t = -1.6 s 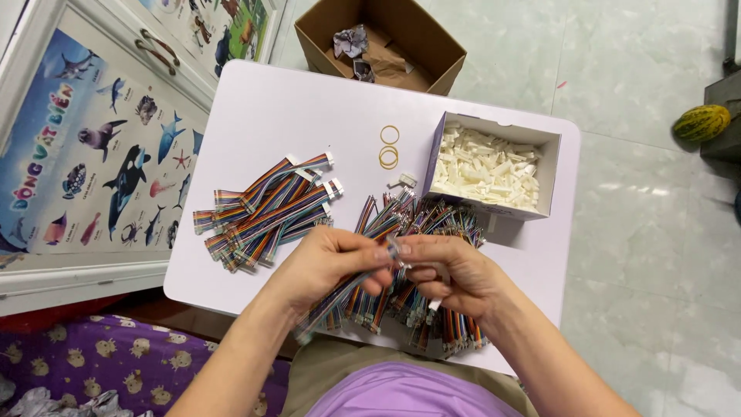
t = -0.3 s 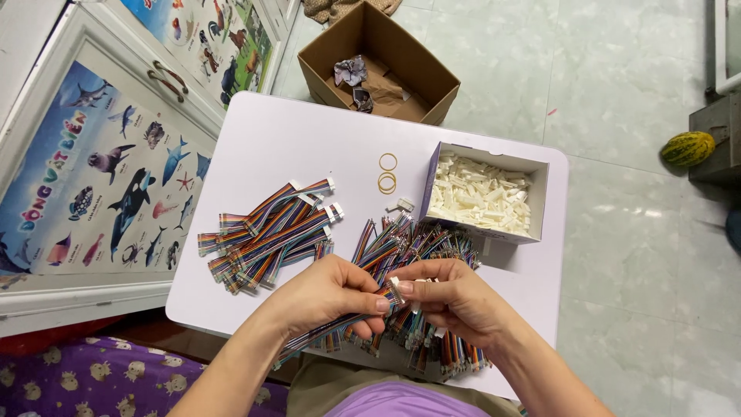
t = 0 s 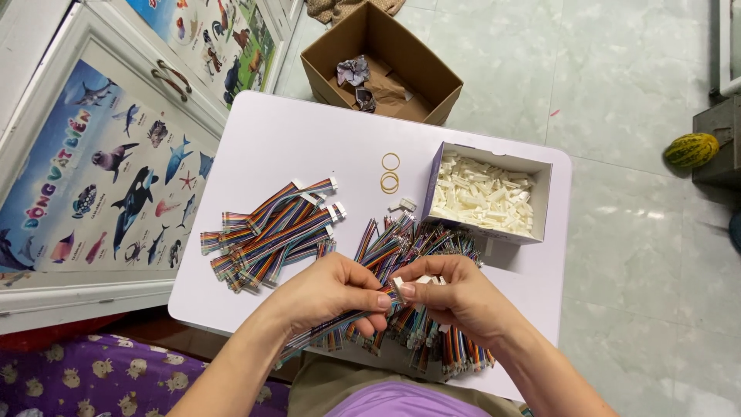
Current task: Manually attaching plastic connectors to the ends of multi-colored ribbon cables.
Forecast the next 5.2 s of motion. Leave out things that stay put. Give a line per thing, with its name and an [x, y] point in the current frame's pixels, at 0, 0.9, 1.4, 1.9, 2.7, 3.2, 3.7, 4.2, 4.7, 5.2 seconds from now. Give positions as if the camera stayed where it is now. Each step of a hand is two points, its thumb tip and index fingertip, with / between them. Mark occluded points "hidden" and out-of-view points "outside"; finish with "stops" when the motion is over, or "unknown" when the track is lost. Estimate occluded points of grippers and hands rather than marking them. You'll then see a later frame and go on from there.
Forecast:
rainbow ribbon cable: [336, 323] [339, 324] [340, 322] [340, 329] [346, 297] [354, 295] [337, 283] [340, 277] [330, 254] [336, 246]
white plastic connector: [398, 285] [399, 287] [392, 293] [395, 288] [401, 275] [392, 282] [406, 268] [410, 265] [398, 246] [401, 239]
handful of white plastic connectors: [430, 280] [429, 282] [420, 287] [426, 283] [430, 275] [421, 284] [432, 271] [435, 269] [424, 298] [426, 290]
left hand: [387, 301]/[387, 309] [387, 301]/[385, 309] [387, 305]/[389, 313] [380, 284]/[386, 302] [389, 292]/[377, 311] [380, 294]/[372, 304] [275, 194]/[278, 174] [284, 183]/[287, 169] [290, 188]/[294, 174] [299, 172]/[304, 149]
right hand: [403, 288]/[397, 282] [402, 292]/[398, 287] [391, 298]/[389, 295] [400, 291]/[394, 287] [403, 279]/[401, 276] [396, 286]/[392, 284] [409, 270]/[406, 264] [412, 268]/[407, 263] [400, 247]/[397, 245] [404, 239]/[402, 238]

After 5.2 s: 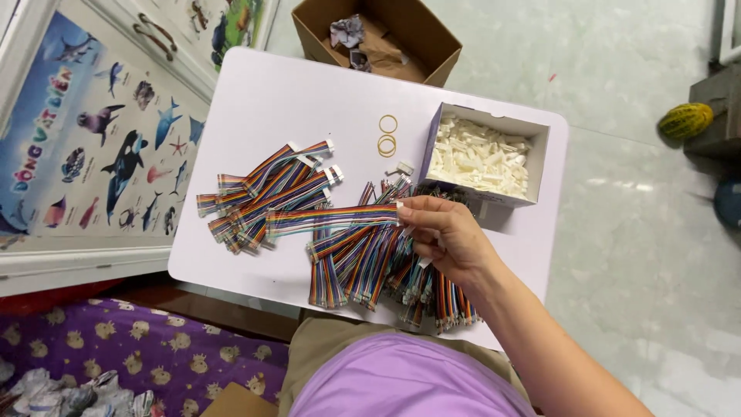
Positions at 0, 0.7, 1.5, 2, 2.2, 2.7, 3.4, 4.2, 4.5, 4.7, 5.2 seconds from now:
rainbow ribbon cable: [333, 217] [346, 200] [272, 210] hidden hidden hidden hidden hidden hidden hidden hidden
rainbow ribbon cable: hidden hidden [364, 229] [349, 210] [368, 207] [377, 195] [362, 201] [382, 281] [381, 286] [376, 289] [361, 289]
white plastic connector: [399, 210] [389, 180] hidden hidden hidden hidden hidden hidden hidden hidden hidden
handful of white plastic connectors: [424, 261] [420, 224] [428, 214] hidden hidden hidden hidden hidden hidden hidden hidden
left hand: [296, 136]/[301, 112] [358, 202]/[356, 180] [347, 229]/[340, 223] [333, 195]/[329, 203] [360, 220]/[365, 199] [352, 222]/[391, 231] [374, 218]/[389, 225] [404, 233]/[414, 242] [403, 237]/[414, 245] [401, 243]/[411, 249] [398, 235]/[407, 245]
right hand: [403, 210]/[400, 209] [399, 180]/[393, 180] [434, 177]/[413, 173] [401, 186]/[390, 222] [386, 191]/[370, 232] [399, 235]/[401, 257] [386, 272]/[400, 281] [423, 207]/[402, 218] [413, 211]/[399, 228] [405, 216]/[389, 226] [405, 211]/[395, 220]

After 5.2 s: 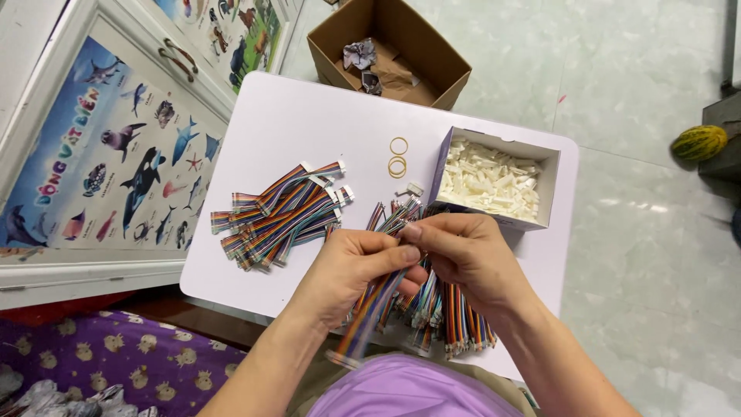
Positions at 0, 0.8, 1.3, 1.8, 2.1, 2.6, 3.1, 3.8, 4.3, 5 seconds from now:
rainbow ribbon cable: [373, 303] [369, 306] [353, 310] [345, 312] [345, 311] [340, 311] [341, 311] [352, 315] stops
white plastic connector: hidden hidden [411, 266] [415, 268] [414, 268] [411, 269] [409, 270] [409, 271] [411, 275] [399, 279]
handful of white plastic connectors: hidden hidden [444, 261] [467, 283] [468, 283] [453, 259] [451, 266] [449, 269] [450, 270] [437, 274]
left hand: [410, 251]/[418, 261] [404, 272]/[415, 280] [402, 281]/[408, 291] [398, 284]/[401, 297] [398, 284]/[401, 298] [398, 286]/[398, 297] [398, 287]/[395, 296] [403, 286]/[403, 296] [402, 287]/[401, 298] [398, 284]/[396, 300]
right hand: [416, 228]/[406, 237] [420, 263]/[414, 275] [423, 270]/[410, 261] [431, 270]/[416, 262] [428, 270]/[414, 261] [424, 269]/[413, 260] [418, 275]/[412, 268] [411, 276]/[407, 270] [419, 279]/[412, 275] [399, 288]/[403, 283]

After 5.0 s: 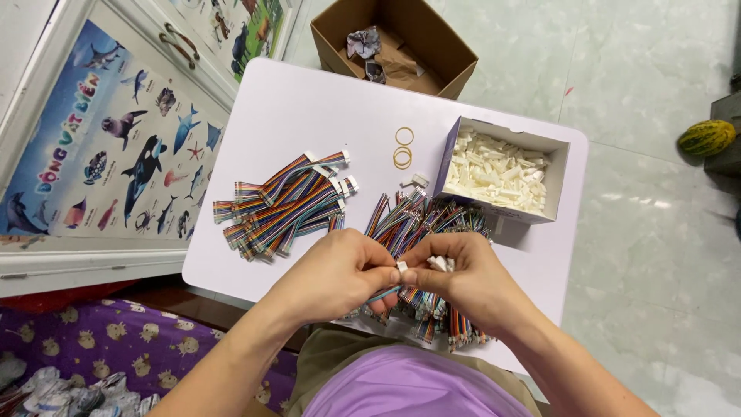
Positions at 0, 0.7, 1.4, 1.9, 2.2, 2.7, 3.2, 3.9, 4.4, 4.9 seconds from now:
rainbow ribbon cable: [359, 305] [361, 295] [356, 283] [361, 293] [359, 296] [369, 288] [287, 222] hidden hidden hidden
rainbow ribbon cable: hidden hidden hidden hidden hidden hidden hidden [397, 230] [388, 251] [381, 269]
left hand: [401, 274]/[399, 290] [399, 278]/[389, 300] [399, 272]/[385, 277] [388, 257]/[380, 266] [388, 258]/[381, 267] [394, 259]/[384, 267] [343, 290]/[338, 242] [390, 285]/[392, 258] [385, 230]/[405, 240] [377, 205]/[395, 205]
right hand: [402, 278]/[406, 273] [413, 274]/[411, 268] [415, 264]/[414, 261] [419, 274]/[413, 266] [419, 273]/[414, 268] [418, 269]/[411, 262] [459, 221]/[442, 230] [412, 296]/[421, 316] [407, 310]/[405, 328] [426, 301]/[423, 315]

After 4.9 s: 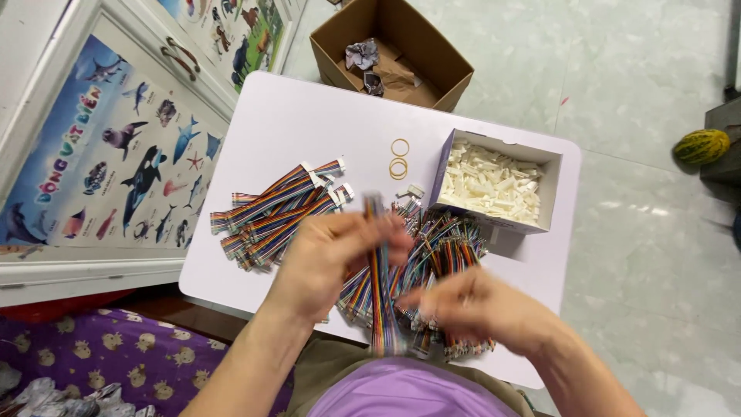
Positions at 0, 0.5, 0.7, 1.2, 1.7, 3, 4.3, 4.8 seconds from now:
rainbow ribbon cable: [380, 278] [392, 315] [390, 314] [388, 323] [359, 310] [344, 333] [346, 329] [353, 321]
handful of white plastic connectors: hidden hidden hidden hidden [446, 282] [459, 299] [458, 285] [454, 285]
left hand: [375, 216]/[394, 216] [417, 273]/[426, 284] [417, 278]/[424, 287] [420, 276]/[428, 285] [391, 265]/[402, 273] [402, 312]/[401, 323] [404, 309]/[399, 317] [407, 308]/[407, 317]
right hand: [425, 310]/[422, 324] [441, 233]/[449, 273] [431, 238]/[421, 270] [424, 237]/[412, 249] [436, 257]/[417, 252] [432, 299]/[418, 293] [416, 294]/[411, 288] [414, 295]/[411, 293]

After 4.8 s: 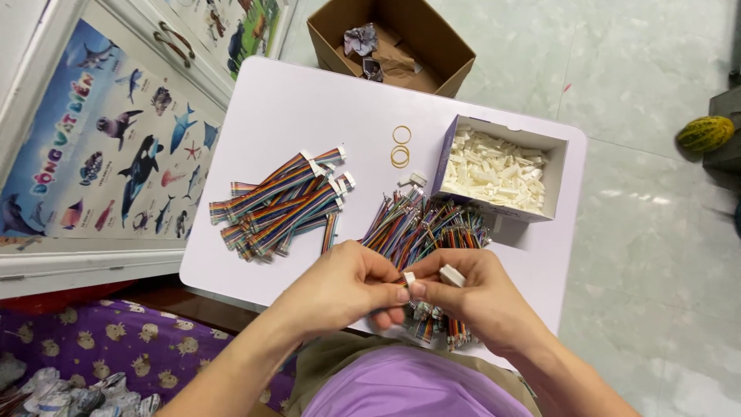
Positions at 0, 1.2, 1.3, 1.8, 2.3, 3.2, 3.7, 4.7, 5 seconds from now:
rainbow ribbon cable: [351, 313] [372, 319] [373, 310] [358, 294] [359, 291] [355, 294] [279, 203] hidden hidden
rainbow ribbon cable: [329, 237] [329, 237] [329, 237] [329, 237] [329, 237] [329, 237] [329, 237] [326, 270] [357, 263]
white plastic connector: [410, 280] [416, 285] [413, 275] [415, 272] [413, 268] [411, 272] [325, 170] hidden hidden
left hand: [405, 299]/[406, 308] [404, 289]/[402, 310] [410, 286]/[407, 309] [405, 281]/[385, 287] [401, 281]/[388, 294] [399, 290]/[377, 299] [332, 202]/[330, 202] [315, 288]/[308, 285] [351, 284]/[347, 288]
right hand: [413, 287]/[409, 284] [415, 292]/[412, 285] [414, 284]/[413, 280] [421, 278]/[421, 277] [415, 274]/[413, 272] [414, 277]/[412, 275] [441, 230]/[419, 249] [382, 288]/[368, 296] [364, 307]/[361, 326]

